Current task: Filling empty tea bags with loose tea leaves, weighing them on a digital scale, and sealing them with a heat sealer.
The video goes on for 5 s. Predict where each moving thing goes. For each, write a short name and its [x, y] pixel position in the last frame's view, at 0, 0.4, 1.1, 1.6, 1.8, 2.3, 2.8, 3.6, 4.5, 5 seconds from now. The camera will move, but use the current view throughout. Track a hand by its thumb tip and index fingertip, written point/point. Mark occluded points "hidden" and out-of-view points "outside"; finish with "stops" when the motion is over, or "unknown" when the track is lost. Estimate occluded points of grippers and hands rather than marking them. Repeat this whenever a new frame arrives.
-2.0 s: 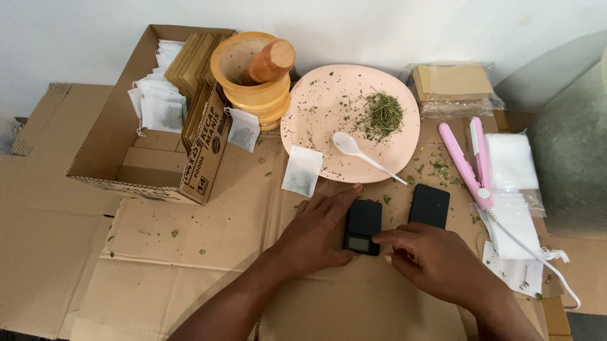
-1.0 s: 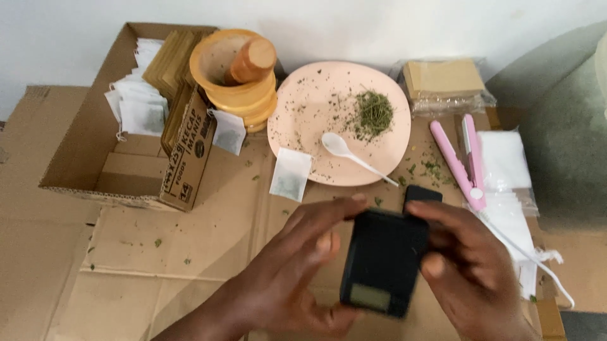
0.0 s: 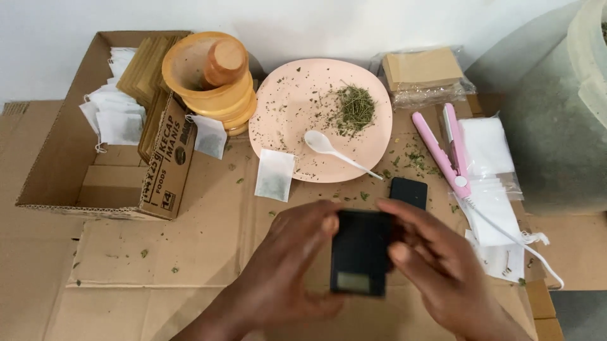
black digital pocket scale: [360, 253] [341, 234] [338, 226] stops
left hand: [350, 296]/[330, 222] [329, 265]/[334, 199] [329, 258]/[328, 193] [331, 259]/[327, 191] [331, 260]/[327, 192] [332, 258]/[327, 194] [331, 257]/[325, 191] [332, 260]/[324, 190] [270, 198]/[255, 166] [270, 198]/[255, 167]
right hand: [394, 249]/[381, 207] [364, 237]/[359, 204] [366, 246]/[350, 243] [367, 250]/[348, 244] [366, 249]/[348, 243] [364, 243]/[349, 227] [364, 241]/[350, 225] [364, 240]/[352, 218] stops

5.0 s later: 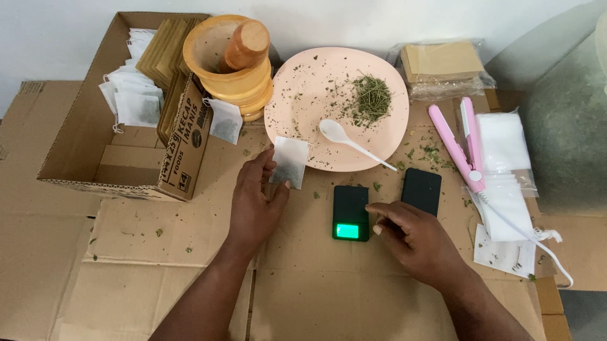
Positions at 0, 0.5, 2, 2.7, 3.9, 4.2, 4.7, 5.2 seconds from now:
white filled drawstring tea bag: [289, 162] [289, 162] [314, 175] [357, 195] [358, 204] stops
left hand: [285, 184]/[271, 152] [286, 185]/[272, 151] [295, 182]/[286, 140] [336, 188]/[339, 154] [290, 184]/[292, 165] stops
right hand: [378, 228]/[367, 208] [378, 228]/[367, 208] [374, 205]/[374, 172] [381, 197]/[383, 183] [403, 195]/[401, 191] stops

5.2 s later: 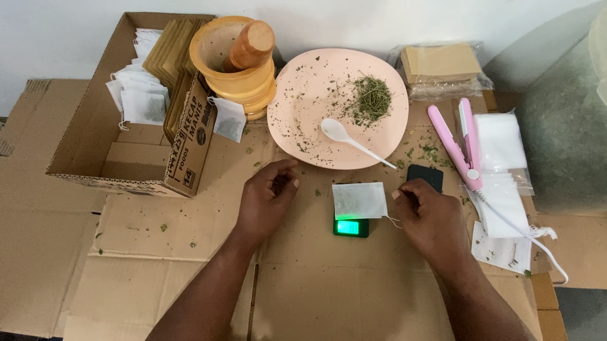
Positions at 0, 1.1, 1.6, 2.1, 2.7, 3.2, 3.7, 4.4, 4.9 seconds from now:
white filled drawstring tea bag: [359, 201] [358, 201] [347, 155] [315, 116] [313, 120] [310, 125] [311, 107] [307, 101] [305, 117]
left hand: [294, 179]/[296, 163] [296, 179]/[297, 163] [336, 183]/[339, 128] [328, 139]/[322, 86] [316, 114]/[317, 90] [315, 114]/[318, 92] [307, 123]/[308, 89] [301, 111]/[301, 93] [294, 123]/[301, 111]
right hand: [403, 191]/[400, 191] [385, 201]/[384, 188] [360, 164]/[361, 141] [330, 124]/[331, 98] [327, 115]/[327, 107] [325, 119]/[323, 119] [328, 105]/[330, 109] [339, 110]/[341, 103] [380, 136]/[382, 131]

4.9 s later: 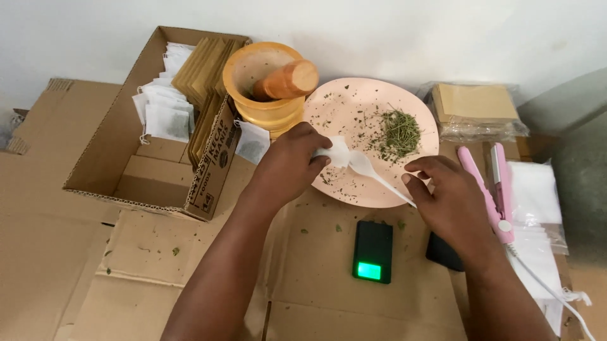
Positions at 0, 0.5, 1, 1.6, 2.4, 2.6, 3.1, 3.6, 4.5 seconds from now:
white filled drawstring tea bag: [331, 152] [326, 159] [326, 160] [331, 156] [369, 148] [377, 166] [364, 196] [344, 205] [386, 231]
left hand: [321, 158]/[328, 146] [317, 161]/[320, 153] [316, 161]/[320, 155] [319, 160]/[324, 149] [360, 164]/[357, 135] [366, 180]/[364, 150] [363, 204]/[359, 169] [343, 221]/[345, 168] [349, 227]/[349, 197]
right hand: [409, 179]/[411, 173] [408, 179]/[405, 171] [408, 177]/[404, 170] [407, 178]/[405, 171] [409, 171]/[416, 142] [405, 176]/[413, 153] [390, 198]/[389, 182] [366, 218]/[359, 185] [413, 231]/[411, 211]

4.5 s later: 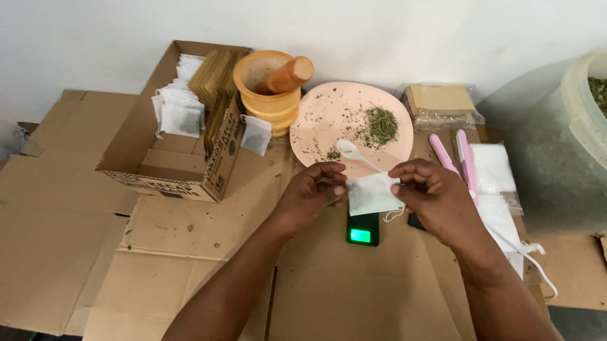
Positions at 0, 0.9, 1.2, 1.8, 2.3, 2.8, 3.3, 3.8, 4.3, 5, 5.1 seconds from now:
white filled drawstring tea bag: [374, 193] [374, 213] [374, 213] [374, 213] [374, 213] [376, 197] [341, 148] [331, 143] [335, 145] [330, 139] [331, 136]
left hand: [343, 191]/[343, 169] [307, 170]/[308, 158] [294, 163]/[296, 156] [298, 166]/[301, 160] [320, 180]/[321, 168] [369, 215]/[369, 163] [354, 170]/[347, 120] [343, 155]/[340, 117] [346, 157]/[344, 120] [334, 151]/[334, 118] [330, 148]/[331, 120]
right hand: [395, 188]/[392, 173] [409, 200]/[406, 194] [418, 200]/[416, 197] [417, 198]/[414, 196] [408, 201]/[405, 189] [389, 191]/[391, 179] [350, 136]/[353, 130] [345, 133]/[348, 129] [349, 144]/[350, 137] [341, 130]/[339, 140] [343, 130]/[339, 138]

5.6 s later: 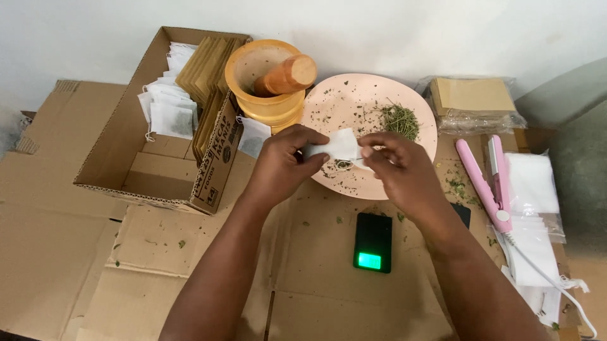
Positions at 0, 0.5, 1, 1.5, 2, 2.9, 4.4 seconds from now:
white filled drawstring tea bag: [332, 146] [325, 155] stops
right hand: [365, 150]/[359, 144] [398, 153]/[393, 145] [395, 153]/[390, 146] stops

